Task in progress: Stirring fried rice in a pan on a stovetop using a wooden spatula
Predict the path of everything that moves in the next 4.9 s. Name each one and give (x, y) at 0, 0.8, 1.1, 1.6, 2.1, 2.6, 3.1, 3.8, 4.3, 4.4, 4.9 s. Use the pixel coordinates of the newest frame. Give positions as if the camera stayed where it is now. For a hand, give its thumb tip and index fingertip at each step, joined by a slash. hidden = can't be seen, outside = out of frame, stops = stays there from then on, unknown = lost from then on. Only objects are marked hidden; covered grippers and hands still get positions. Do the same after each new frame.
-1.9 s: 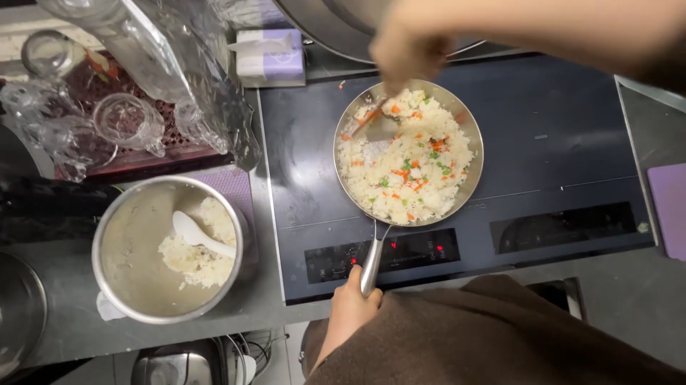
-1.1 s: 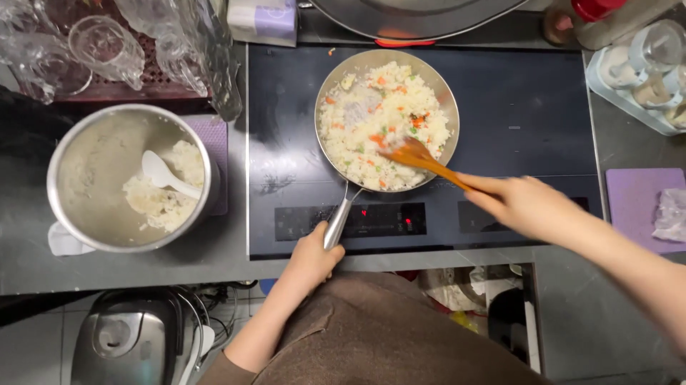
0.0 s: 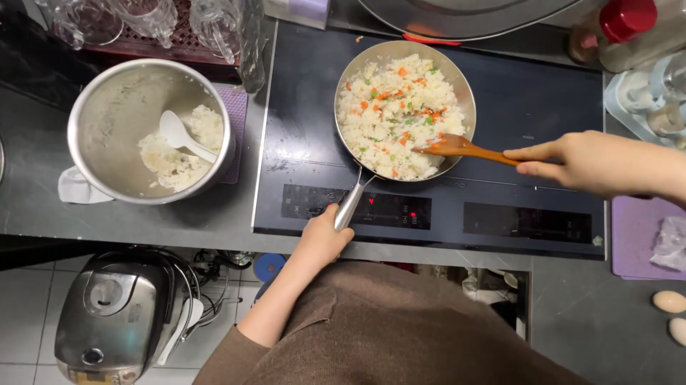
wooden spatula: (488, 155) (467, 156) (492, 151) (447, 139) (472, 84) (494, 54) (441, 136) (512, 53) (491, 72) (504, 57) (520, 59)
right hand: (518, 169)/(502, 159) (483, 176)/(473, 160) (510, 167)/(502, 157) (455, 158)/(445, 140) (511, 88)/(477, 66) (471, 32)/(467, 47) (439, 114)/(427, 127) (499, 40)/(486, 71) (495, 49)/(489, 73) (504, 33)/(498, 65) (528, 20)/(518, 54)

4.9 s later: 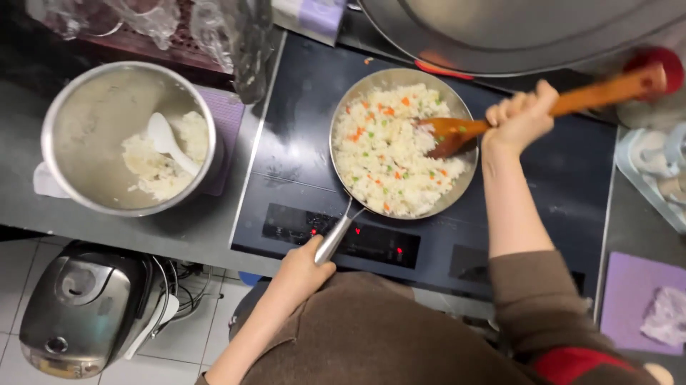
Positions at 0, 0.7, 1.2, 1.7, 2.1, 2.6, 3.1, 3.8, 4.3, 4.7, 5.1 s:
wooden spatula: (525, 111) (508, 108) (502, 108) (444, 168) (482, 108) (403, 193) (369, 194) (373, 186) (446, 114) (457, 136) (399, 68)
left hand: (332, 262)/(324, 238) (328, 267)/(324, 252) (329, 264)/(325, 244) (332, 264)/(323, 239) (331, 264)/(321, 240) (330, 265)/(324, 244) (329, 265)/(322, 245) (330, 264)/(326, 247) (331, 262)/(326, 247) (330, 263)/(326, 249) (329, 265)/(320, 256)
right hand: (540, 73)/(524, 106) (514, 83)/(503, 115) (501, 84)/(494, 109) (418, 149)/(407, 182) (477, 82)/(468, 115) (381, 181)/(385, 208) (386, 172)/(377, 179) (344, 183)/(352, 187) (437, 87)/(415, 121) (452, 108)/(438, 127) (404, 46)/(380, 64)

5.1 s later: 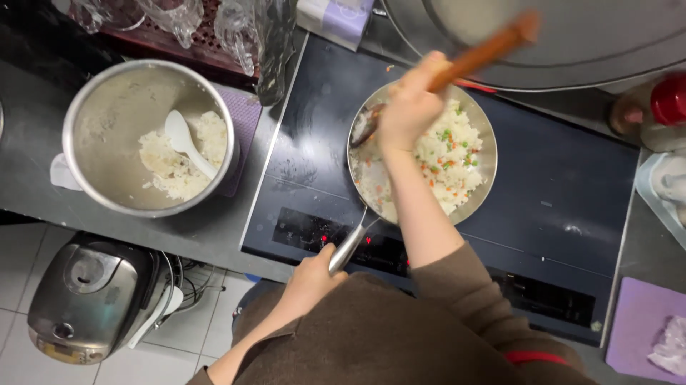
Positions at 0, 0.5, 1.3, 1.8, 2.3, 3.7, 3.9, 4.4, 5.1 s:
wooden spatula: (429, 86) (441, 108) (562, 203) (537, 161) (511, 161) (467, 214) (493, 240) (462, 226) (470, 231)
left hand: (341, 276)/(332, 266) (342, 277)/(336, 269) (346, 274)/(337, 249) (344, 274)/(336, 249) (340, 274)/(337, 259) (338, 278)/(334, 249) (336, 276)/(332, 248) stops
right hand: (436, 64)/(409, 80) (441, 83)/(424, 102) (586, 175)/(554, 196) (553, 138)/(525, 156) (480, 150)/(477, 157) (479, 242)/(473, 225) (521, 259)/(511, 245) (454, 236)/(450, 215) (471, 242)/(464, 223)

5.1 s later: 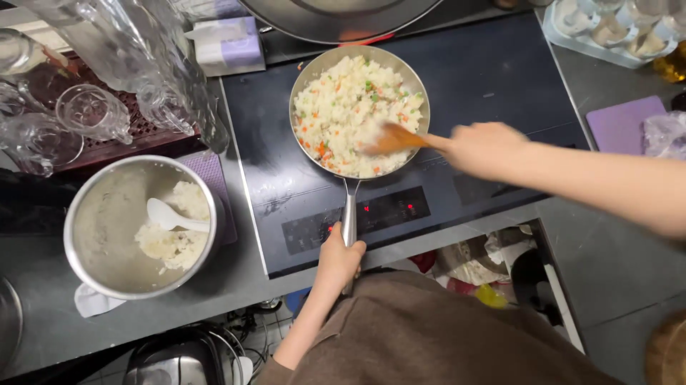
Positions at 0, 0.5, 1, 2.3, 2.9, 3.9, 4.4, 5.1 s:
wooden spatula: (434, 142) (409, 130) (432, 154) (424, 126) (452, 122) (431, 114) (436, 130) (421, 144)
right hand: (440, 149)/(427, 139) (416, 146)/(408, 135) (432, 160)/(422, 151) (429, 138)/(427, 131) (457, 127)/(445, 120) (432, 126)/(430, 118) (437, 135)/(435, 131) (417, 147)/(413, 138)

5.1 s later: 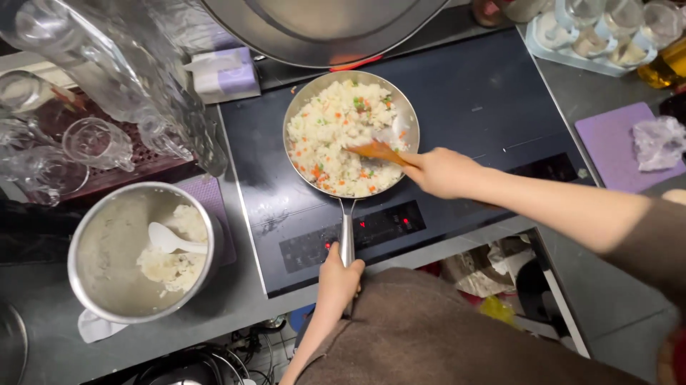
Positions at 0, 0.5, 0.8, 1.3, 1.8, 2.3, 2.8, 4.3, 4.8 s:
wooden spatula: (409, 163) (400, 156) (403, 160) (424, 144) (364, 144) (410, 106) (400, 149) (407, 148) (393, 141)
right hand: (405, 166)/(402, 157) (395, 157)/(392, 154) (401, 169)/(394, 158) (431, 157)/(422, 147) (375, 155)/(357, 141) (410, 122)/(404, 113) (397, 157)/(396, 155) (403, 154)/(401, 154) (394, 149)/(387, 143)

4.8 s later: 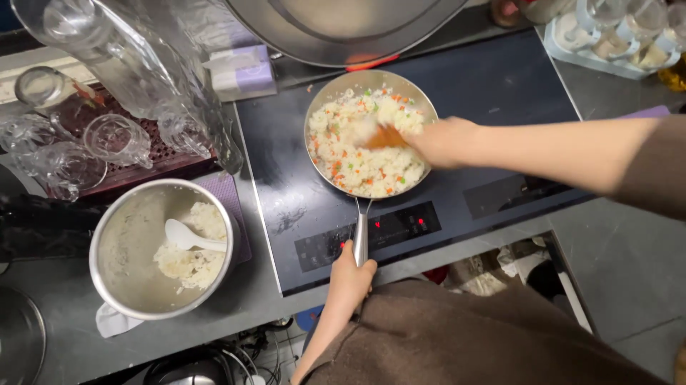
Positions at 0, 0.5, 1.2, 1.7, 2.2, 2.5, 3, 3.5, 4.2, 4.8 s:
wooden spatula: (413, 140) (395, 132) (408, 128) (406, 135) (420, 139) (449, 147) (430, 163) (414, 154) (430, 119) (434, 79)
right hand: (414, 148)/(405, 141) (398, 139)/(389, 129) (408, 141)/(404, 135) (409, 153)/(406, 144) (425, 146)/(420, 142) (469, 147)/(454, 147) (443, 168)/(435, 171) (406, 164)/(400, 157) (433, 135)/(427, 100) (400, 62)/(414, 90)

